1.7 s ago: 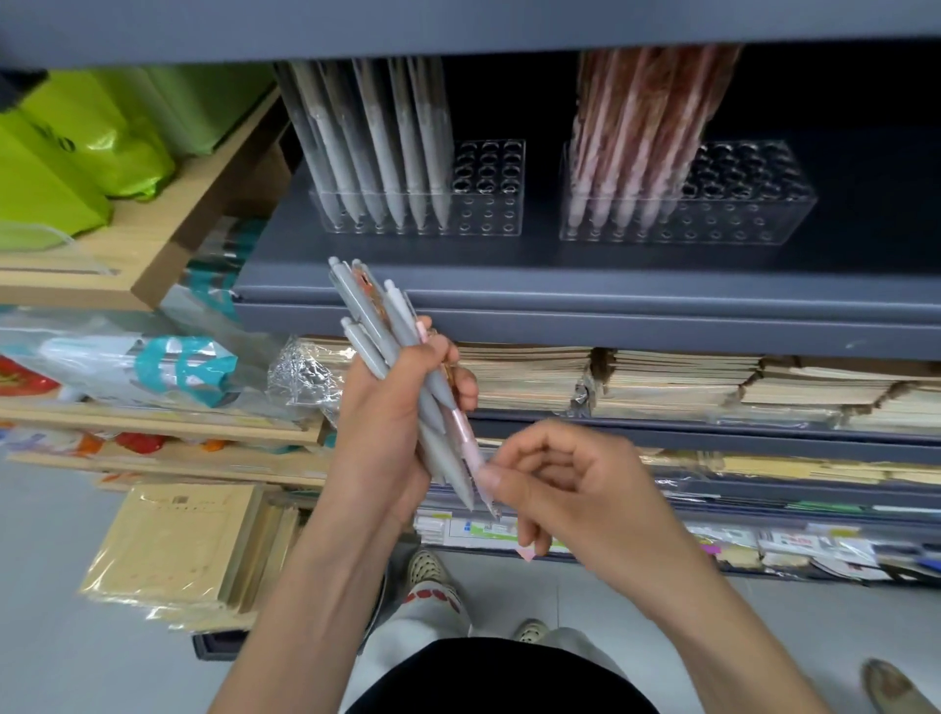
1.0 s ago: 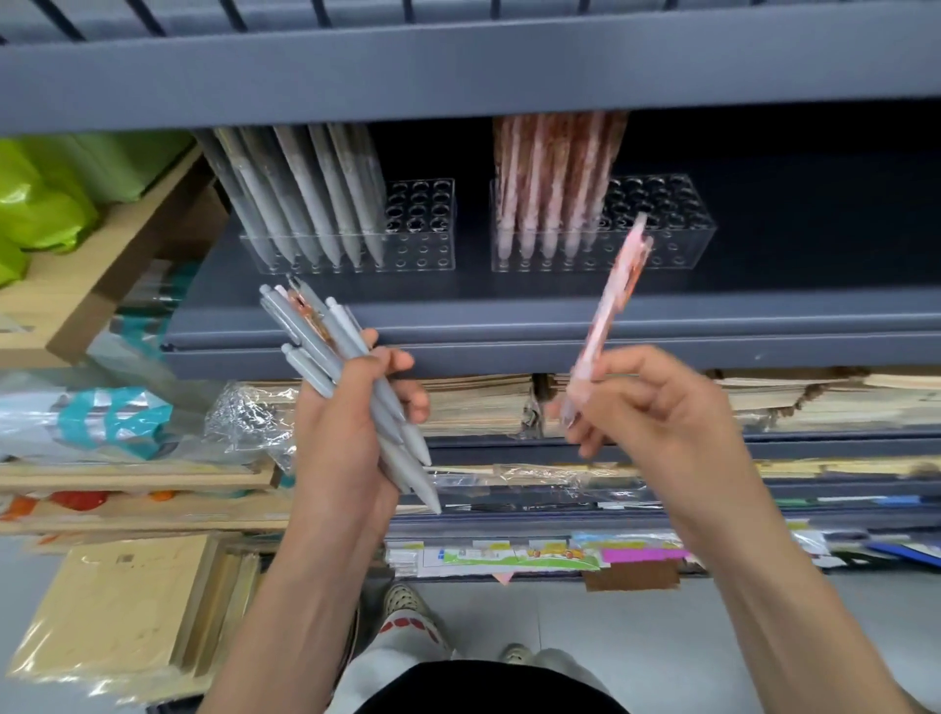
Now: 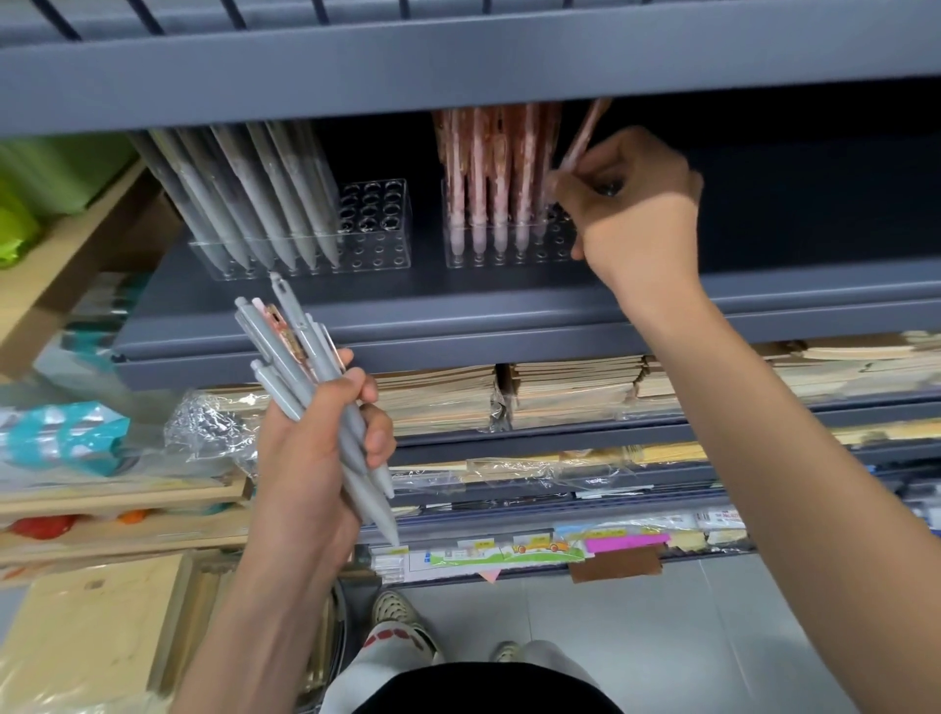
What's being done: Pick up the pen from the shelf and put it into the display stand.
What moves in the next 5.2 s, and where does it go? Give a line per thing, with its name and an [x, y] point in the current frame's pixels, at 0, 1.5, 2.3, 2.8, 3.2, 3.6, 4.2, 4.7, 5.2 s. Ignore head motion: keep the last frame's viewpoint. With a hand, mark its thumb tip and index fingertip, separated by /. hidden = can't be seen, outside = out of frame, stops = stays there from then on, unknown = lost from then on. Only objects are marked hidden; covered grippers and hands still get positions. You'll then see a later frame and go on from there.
bunch of gray and pink pens: [321, 397] [296, 419] [349, 444] [315, 453] [280, 448] [261, 449] [252, 459] [282, 453] [312, 449]
pink pen: [575, 155] [562, 171] hidden hidden hidden hidden hidden hidden hidden
gray pen: hidden hidden [394, 387] [382, 318] [376, 146] [351, 161] [337, 163] [322, 164] [322, 164]
light gray pen: hidden hidden [373, 434] [334, 450] [300, 440] [287, 447] [286, 454] [321, 446] [382, 355]
pink pen: hidden hidden [352, 391] [305, 393] [263, 392] [253, 402] [239, 414] [262, 409] [307, 400]
left hand: [364, 370]/[353, 354] [339, 389]/[340, 373] [386, 405]/[401, 436] [352, 419]/[357, 421] [308, 417]/[330, 408] [288, 411]/[315, 428] [282, 421]/[302, 417] [310, 418]/[322, 402] [359, 411]/[368, 405]
right hand: [558, 169]/[579, 179] [564, 189]/[570, 179] [419, 302]/[399, 304] [381, 325]/[382, 321] [378, 168]/[387, 172] [367, 142]/[359, 103] [358, 147]/[355, 108] [329, 322]/[331, 335] [403, 286]/[404, 304]

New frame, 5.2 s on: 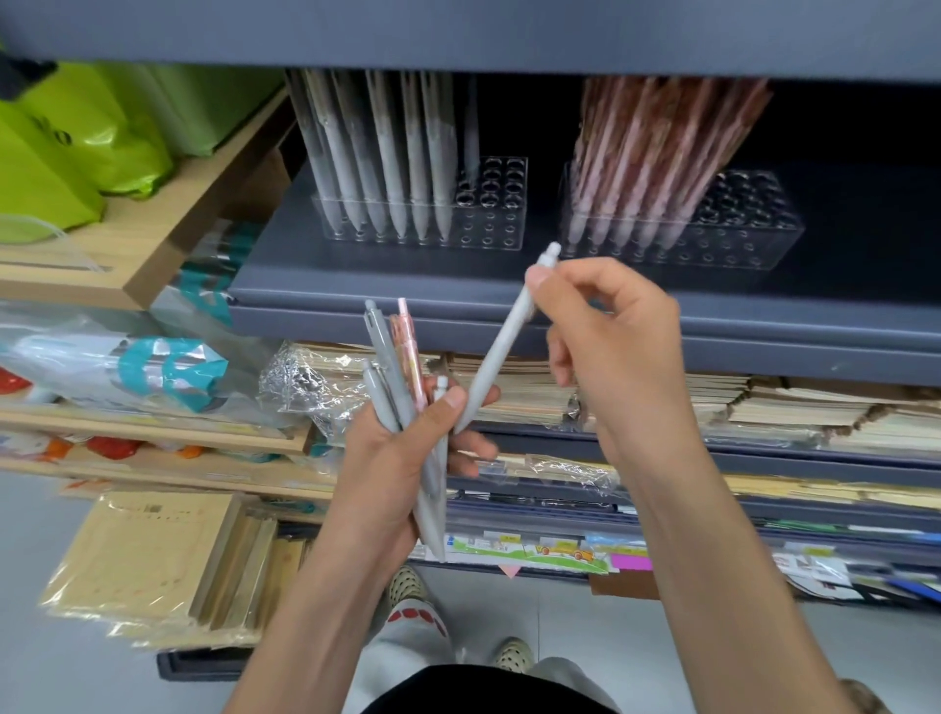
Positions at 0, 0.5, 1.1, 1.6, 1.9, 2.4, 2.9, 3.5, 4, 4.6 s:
bunch of gray and pink pens: [412, 421] [380, 406] [351, 411] [360, 417] [369, 421] [405, 423] [419, 425] [378, 392] [356, 366] [341, 380]
light gray pen: [507, 337] [581, 176] [497, 120] [471, 130] [469, 134] [469, 134] [469, 134] [469, 134] [469, 134] hidden
light gray pen: hidden hidden [383, 450] [406, 468] [399, 475] [438, 480] [525, 369] [556, 219] [519, 131] [470, 144]
pink pen: [413, 371] [369, 350] [352, 363] [359, 366] [396, 362] [437, 361] [467, 374] [411, 345] [393, 318] [378, 337]
left hand: [464, 391]/[469, 385] [412, 368]/[397, 359] [381, 385]/[396, 378] [392, 383]/[405, 386] [410, 384]/[426, 399] [449, 390]/[462, 394] [472, 407]/[488, 422] [407, 360]/[423, 382] [380, 330]/[403, 345] [370, 350]/[392, 370]
right hand: [534, 269]/[530, 288] [565, 186]/[565, 182] [498, 130]/[513, 100] [488, 130]/[491, 124] [489, 133]/[494, 106] [467, 373]/[464, 377] [592, 282]/[574, 283] [550, 210]/[522, 220] [502, 152]/[500, 131] [467, 153]/[483, 144]

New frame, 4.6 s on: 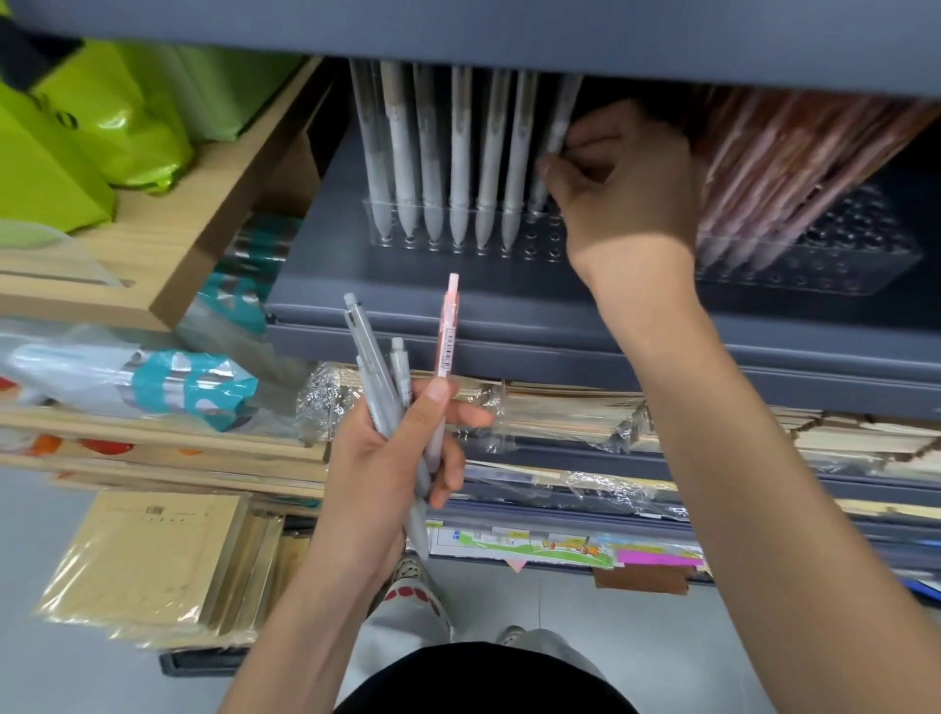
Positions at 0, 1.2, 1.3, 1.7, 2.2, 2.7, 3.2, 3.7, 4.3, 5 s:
bunch of gray and pink pens: [401, 415] [462, 537] [482, 540] [540, 519] [609, 495] [593, 488] [555, 485] [591, 482] [567, 483] [437, 430]
pink pen: [443, 365] [522, 470] [544, 470] [672, 421] outside [854, 138] hidden hidden hidden hidden
light gray pen: hidden hidden hidden [580, 532] [651, 506] [635, 501] [596, 502] [644, 497] [717, 431] [683, 184]
gray pen: hidden hidden hidden [539, 476] [609, 447] [587, 442] [543, 436] [584, 433] [576, 445] [444, 388]
light gray pen: hidden hidden hidden hidden hidden hidden hidden hidden [559, 522] [436, 466]
left hand: [438, 383]/[454, 400] [521, 504]/[519, 531] [542, 505]/[537, 520] [614, 497]/[615, 520] [661, 449]/[648, 494] [645, 439]/[629, 436] [589, 443]/[579, 448] [640, 455]/[633, 453] [616, 453]/[644, 465] [443, 375]/[470, 421]
right hand: [546, 153]/[562, 143] [530, 432]/[531, 422] [550, 428]/[546, 424] [651, 431]/[648, 414] outside [872, 151]/[864, 135] [835, 160]/[820, 138] [849, 353]/[837, 343] [760, 362]/[765, 370] [621, 217]/[610, 211]

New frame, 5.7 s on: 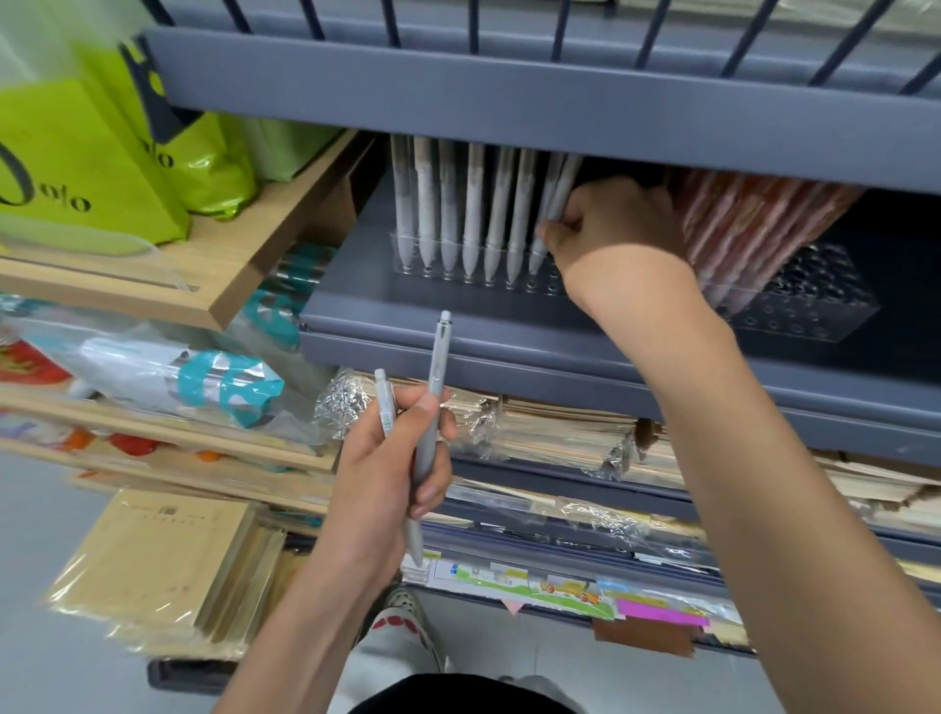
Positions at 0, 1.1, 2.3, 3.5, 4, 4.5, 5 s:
bunch of gray and pink pens: [415, 434] [422, 504] hidden hidden hidden hidden hidden
gray pen: [434, 395] [438, 468] [565, 374] hidden [581, 193] stops
light gray pen: [398, 464] [404, 544] [463, 497] [432, 494] [454, 446] [561, 388] [655, 269]
left hand: [429, 400]/[436, 416] [432, 462]/[460, 468] [488, 426]/[509, 432] [433, 460]/[444, 444] [464, 433]/[466, 410] [522, 436]/[524, 411] [471, 371]/[463, 336]
right hand: [542, 214]/[564, 221] [542, 216]/[557, 228] [547, 384]/[547, 380] [604, 175]/[609, 158] [595, 272]/[570, 248] [593, 334]/[589, 331] [634, 277]/[634, 269]

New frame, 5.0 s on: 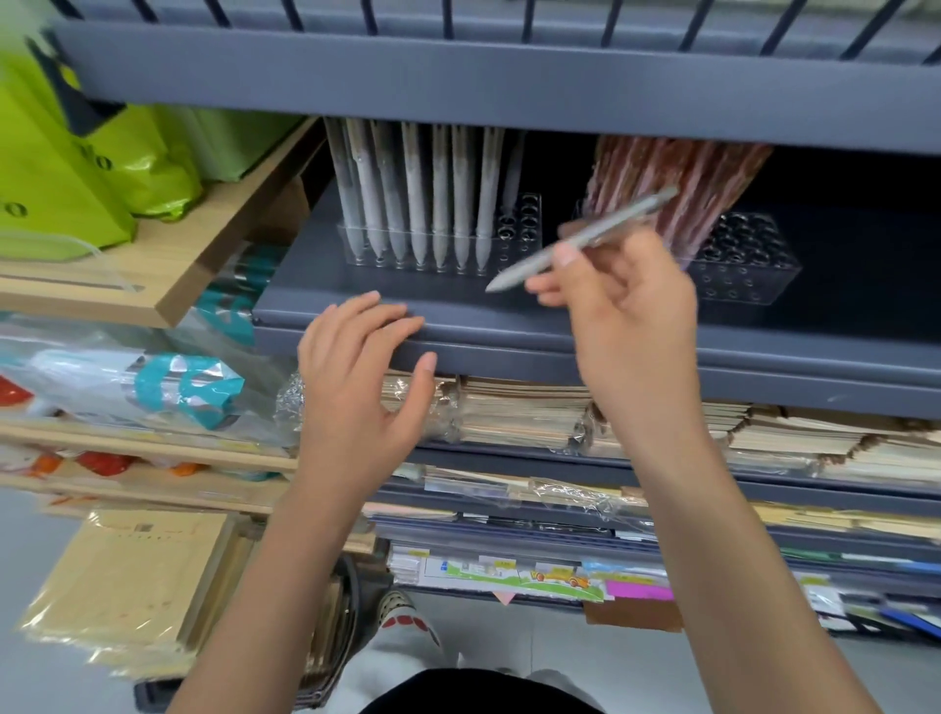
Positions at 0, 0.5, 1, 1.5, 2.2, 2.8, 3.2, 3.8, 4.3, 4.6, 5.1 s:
light gray pen: [582, 240] [533, 157] [522, 162] [517, 168] hidden hidden hidden hidden hidden hidden hidden
left hand: [424, 354]/[415, 321] [417, 347]/[405, 301] [418, 346]/[406, 300] [417, 346]/[405, 300] [333, 444]/[359, 451] [429, 707]/outside outside outside outside outside outside
right hand: [565, 249]/[562, 241] [535, 148]/[546, 146] [525, 167]/[541, 158] [522, 165]/[543, 157] [592, 510]/[580, 505] outside outside outside outside outside outside

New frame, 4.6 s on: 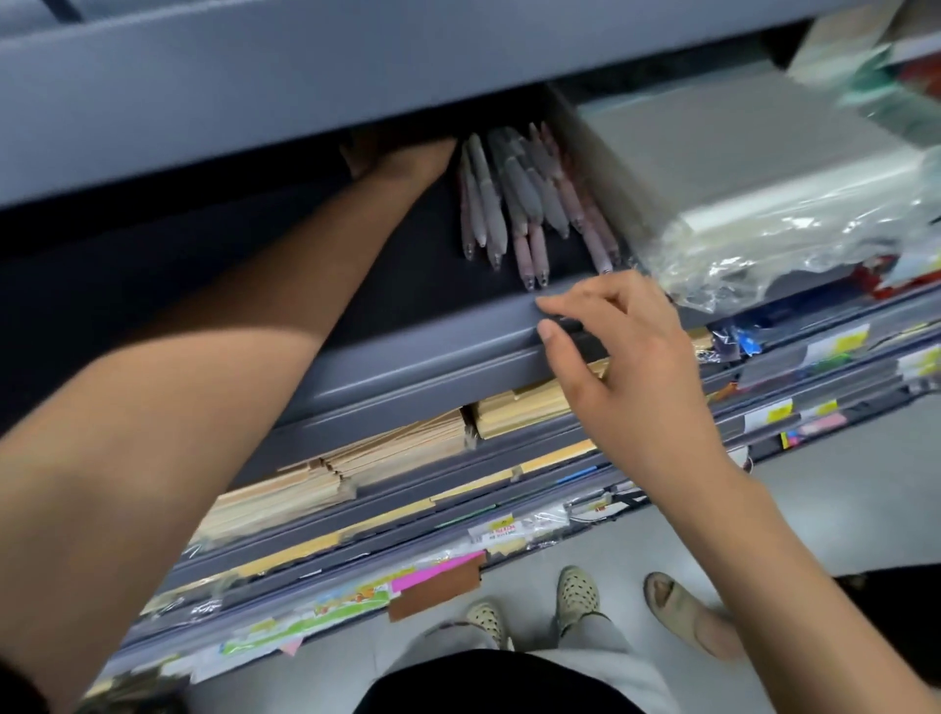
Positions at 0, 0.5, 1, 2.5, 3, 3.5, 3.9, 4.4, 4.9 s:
handful of loose gray and pink pens: [493, 203] [493, 203] [491, 210] [442, 206] [408, 191] [370, 224] [385, 211] [341, 234] [312, 239]
left hand: [440, 130]/[431, 174] [430, 205]/[425, 196] [508, 193]/[497, 194] [474, 185]/[471, 212] [431, 205]/[425, 141] [388, 249]/[374, 162] [388, 253]/[387, 179] [322, 271]/[321, 206] [221, 192]/[240, 181]
right hand: [553, 325]/[549, 304] [556, 317]/[546, 300] [565, 316]/[550, 299] [558, 291]/[546, 290] [572, 209]/[562, 205] [516, 182]/[544, 155] [483, 205]/[487, 182] [419, 191]/[390, 172] [384, 151]/[376, 164]

